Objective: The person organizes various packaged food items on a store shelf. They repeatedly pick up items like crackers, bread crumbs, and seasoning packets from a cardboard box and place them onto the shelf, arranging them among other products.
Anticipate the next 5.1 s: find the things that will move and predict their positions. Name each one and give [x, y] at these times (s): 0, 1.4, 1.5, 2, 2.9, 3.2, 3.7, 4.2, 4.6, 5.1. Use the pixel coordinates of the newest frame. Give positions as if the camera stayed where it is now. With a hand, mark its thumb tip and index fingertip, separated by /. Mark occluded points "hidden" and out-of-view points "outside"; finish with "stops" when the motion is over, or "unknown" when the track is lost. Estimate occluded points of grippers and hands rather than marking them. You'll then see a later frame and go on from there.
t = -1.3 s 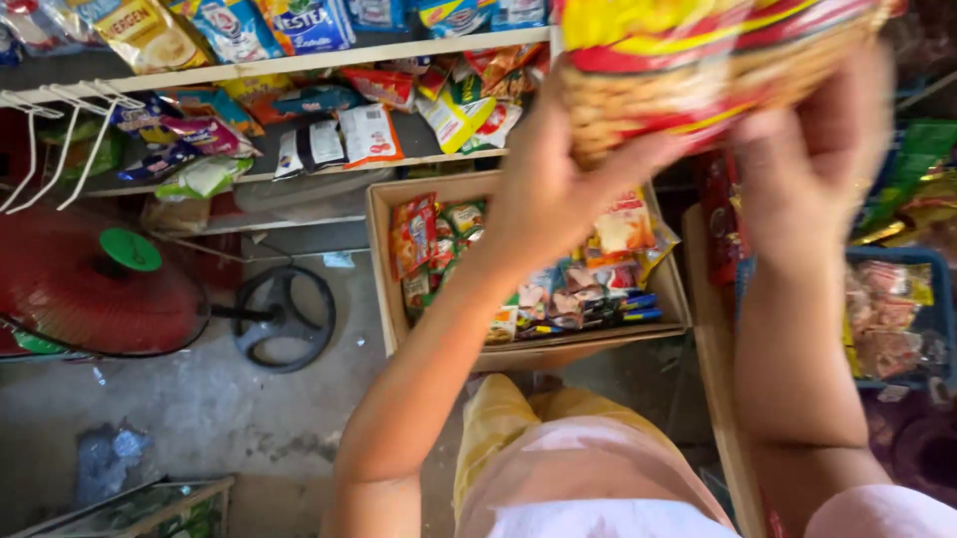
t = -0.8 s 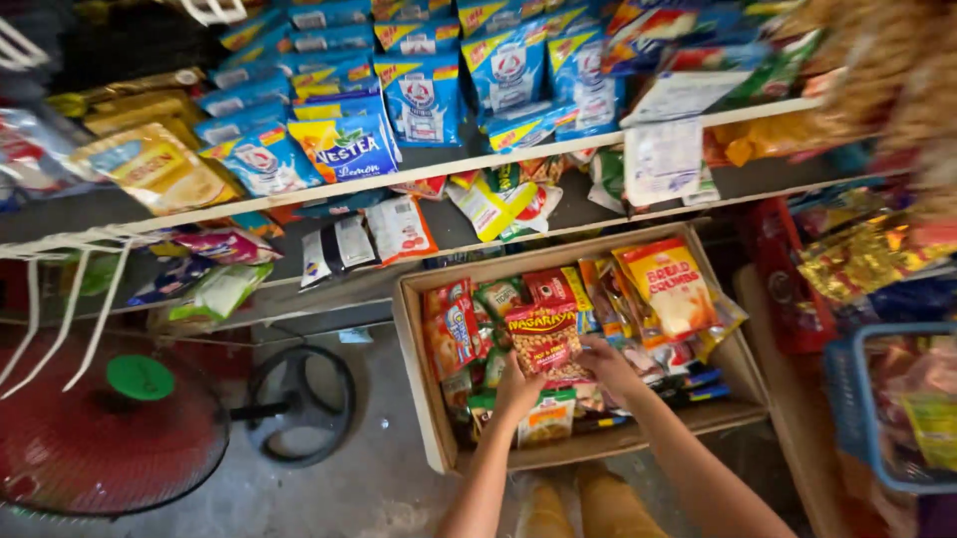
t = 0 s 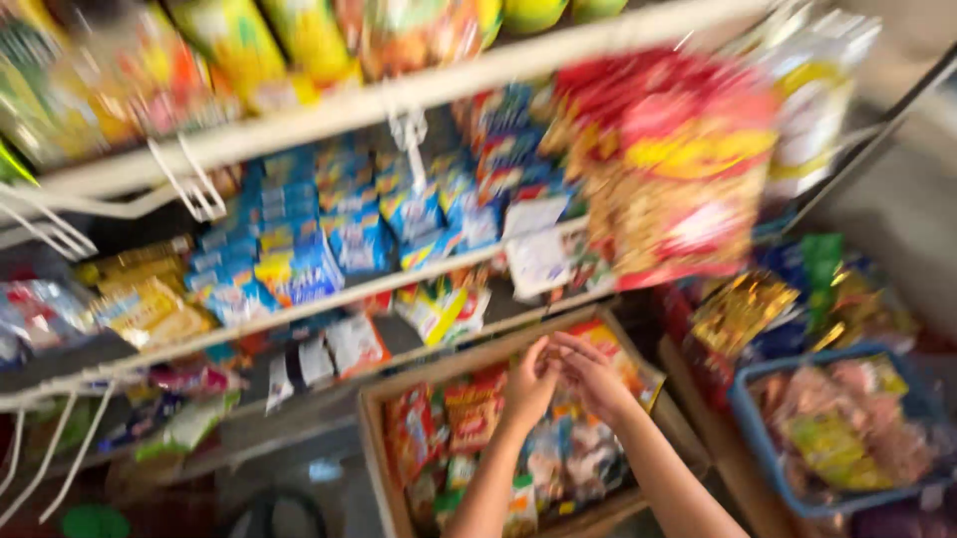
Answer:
red Nagaraya cracker nut packet: [691, 182] [832, 213] [846, 216] [546, 341] [467, 397] stops
red Nagaraya cracker nut packet: hidden [670, 140] [670, 140] [670, 140] [670, 140] [670, 140] [677, 161] [778, 215] [692, 271] [513, 380]
left hand: [560, 363]/[547, 338] [827, 321]/[787, 222] [830, 338]/[798, 243] [532, 365]/[523, 350] [500, 403]/[492, 391] [543, 361]/[537, 347] [632, 231]/[604, 196] [776, 265]/[728, 202] [661, 311]/[630, 261] [516, 407]/[483, 378]
right hand: [566, 351]/[555, 336] [948, 255]/outside outside [570, 373]/[572, 338] [502, 407]/[493, 391] [553, 366]/[546, 343] [760, 208]/[754, 176] [810, 208]/[775, 186] [744, 266]/[713, 238] [542, 399]/[538, 378]

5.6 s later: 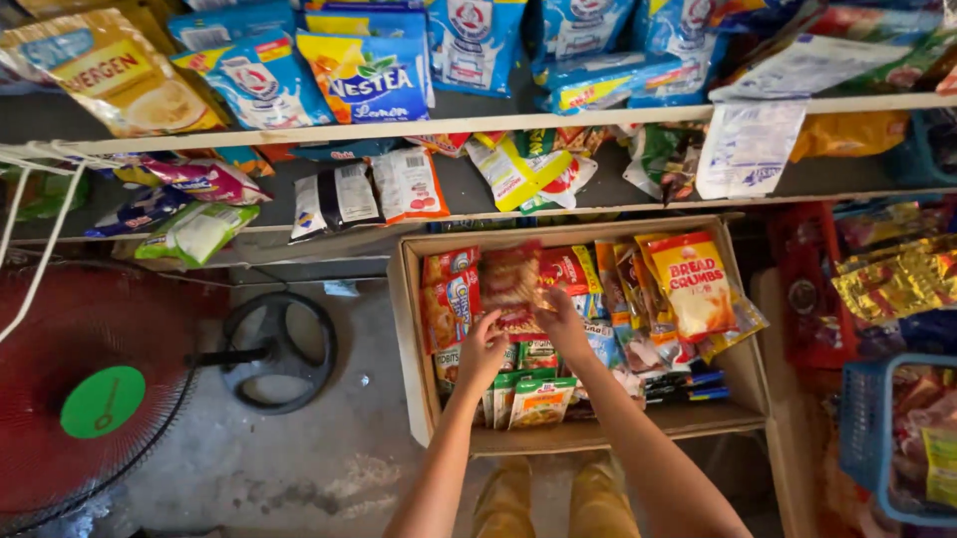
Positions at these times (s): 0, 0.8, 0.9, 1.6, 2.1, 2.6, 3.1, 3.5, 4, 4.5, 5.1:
red Nagaraya cracker nut packet: [511, 290] [543, 314] stops
red Nagaraya cracker nut packet: outside outside outside outside outside [599, 319] [598, 268] stops
left hand: [507, 334]/[497, 309] [779, 232]/[768, 201] [846, 205]/[824, 182] outside outside [598, 347]/[581, 331] [574, 345]/[561, 319] [641, 331]/[635, 302] [823, 180]/[814, 148] outside unknown
right hand: [540, 311]/[549, 289] [954, 229]/outside outside outside outside [637, 355]/[637, 338] [619, 316]/[609, 302] [660, 324]/[644, 303] outside outside outside

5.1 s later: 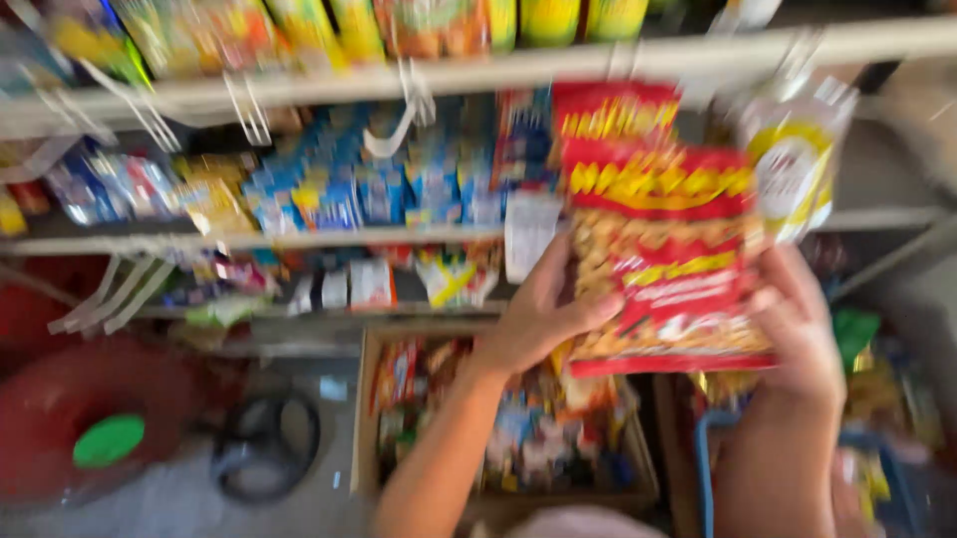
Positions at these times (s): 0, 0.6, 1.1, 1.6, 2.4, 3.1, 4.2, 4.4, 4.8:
red Nagaraya cracker nut packet: [665, 259] [543, 337] [520, 395] [520, 395] [520, 395] [520, 395] hidden hidden hidden
red Nagaraya cracker nut packet: [616, 120] [616, 120] [616, 120] [616, 120] [652, 130] [660, 203] [503, 370] [515, 358] [515, 358]
left hand: [610, 296]/[603, 224] [516, 357]/[506, 336] [507, 403]/[504, 385] [546, 328]/[548, 311] [630, 187]/[619, 162] [630, 241]/[614, 203] [465, 376]/[465, 361] [475, 383]/[478, 374] [492, 378]/[492, 366]
right hand: [754, 289]/[740, 263] [556, 359]/[562, 345] [545, 396]/[553, 380] [554, 333]/[549, 319] [705, 173]/[688, 160] [714, 227]/[708, 208] [503, 366]/[507, 361] [511, 355]/[516, 346] [501, 376]/[499, 363]

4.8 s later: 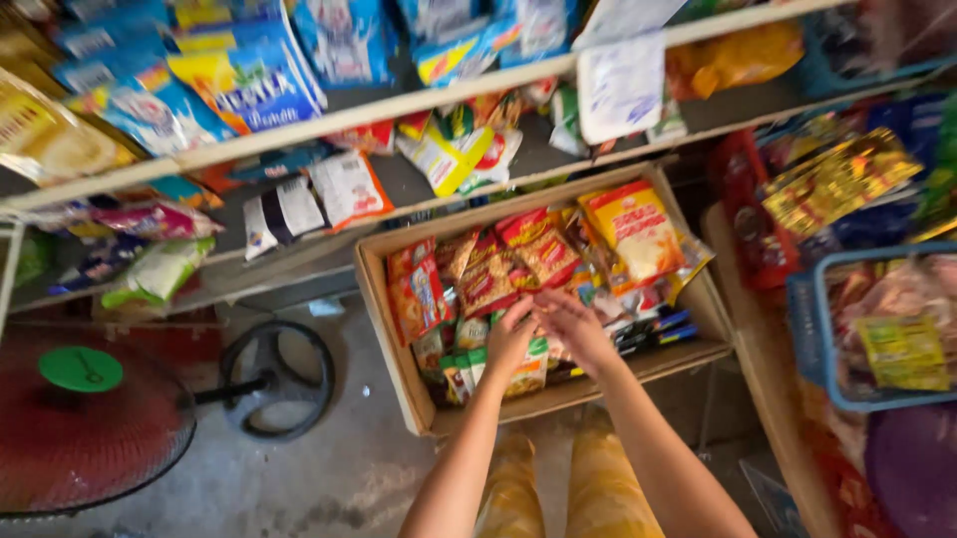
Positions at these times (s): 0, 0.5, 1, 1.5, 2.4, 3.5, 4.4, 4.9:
red Nagaraya cracker nut packet: outside outside outside hidden [550, 251] hidden hidden hidden
left hand: [538, 313]/[532, 296] [663, 212]/[650, 174] outside outside [537, 280]/[512, 267] [549, 255]/[541, 233] outside outside
right hand: [553, 311]/[544, 293] [697, 207]/[676, 185] outside outside [572, 283]/[567, 266] [569, 252]/[554, 238] outside outside

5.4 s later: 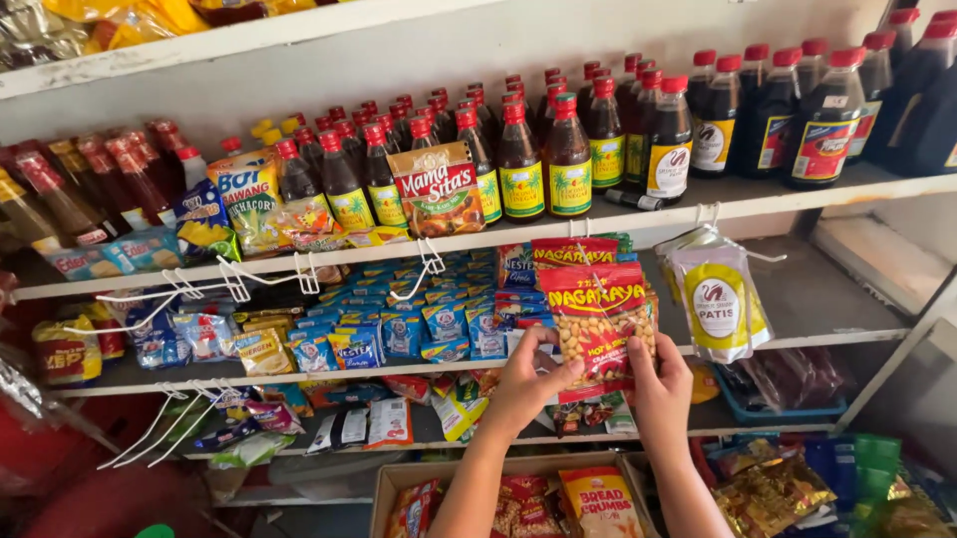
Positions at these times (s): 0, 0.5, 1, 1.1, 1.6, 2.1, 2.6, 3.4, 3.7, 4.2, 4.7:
red Nagaraya cracker nut packet: [600, 329] [614, 349] [523, 403] [506, 430] [474, 494] [466, 492] [466, 492] hidden hidden hidden hidden
red Nagaraya cracker nut packet: [574, 254] [574, 254] [574, 254] [574, 254] [574, 254] [574, 254] [574, 254] [574, 279] [581, 304] [554, 354] [463, 473]
left hand: [581, 363]/[565, 347] [579, 392]/[571, 368] [493, 430]/[501, 413] [488, 454]/[490, 443] [458, 521]/[457, 508] [469, 518]/[471, 505] [509, 486]/[515, 473] [561, 292]/[554, 282] [564, 314]/[555, 297] [534, 367]/[532, 329] [455, 498]/[447, 480]
right hand: [635, 339]/[627, 339] [654, 368]/[651, 372] [555, 428]/[557, 425] [532, 449]/[532, 445] [490, 508]/[491, 503] [488, 519]/[490, 510] [518, 497]/[514, 488] [614, 290]/[611, 283] [620, 321]/[610, 319] [611, 380]/[600, 361] [503, 513]/[504, 500]

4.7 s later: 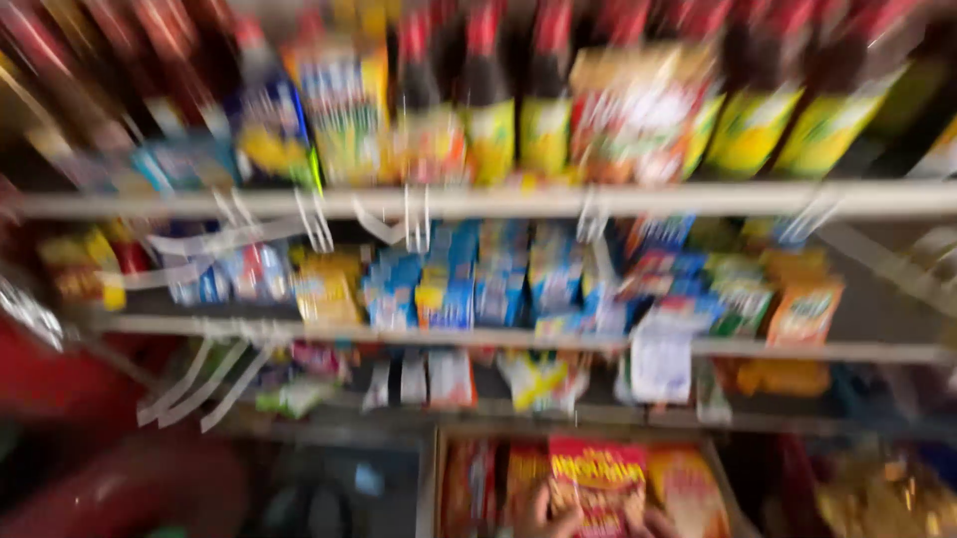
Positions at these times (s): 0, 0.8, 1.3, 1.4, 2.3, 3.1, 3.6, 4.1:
red Nagaraya cracker nut packet: [597, 487] [538, 442] [539, 456] [539, 456] hidden hidden hidden hidden
yellow and white patis pouch: outside outside outside outside outside outside outside [581, 413]
left hand: [577, 506]/[564, 484] [534, 478]/[514, 453] [589, 532]/[586, 508] [608, 537]/[617, 516] [953, 377]/[907, 329] outside outside [589, 426]/[584, 394]
right hand: [627, 521]/[622, 502] [574, 486]/[575, 475] [589, 536]/[583, 528] [608, 532]/[600, 524] outside outside outside [645, 372]/[638, 355]

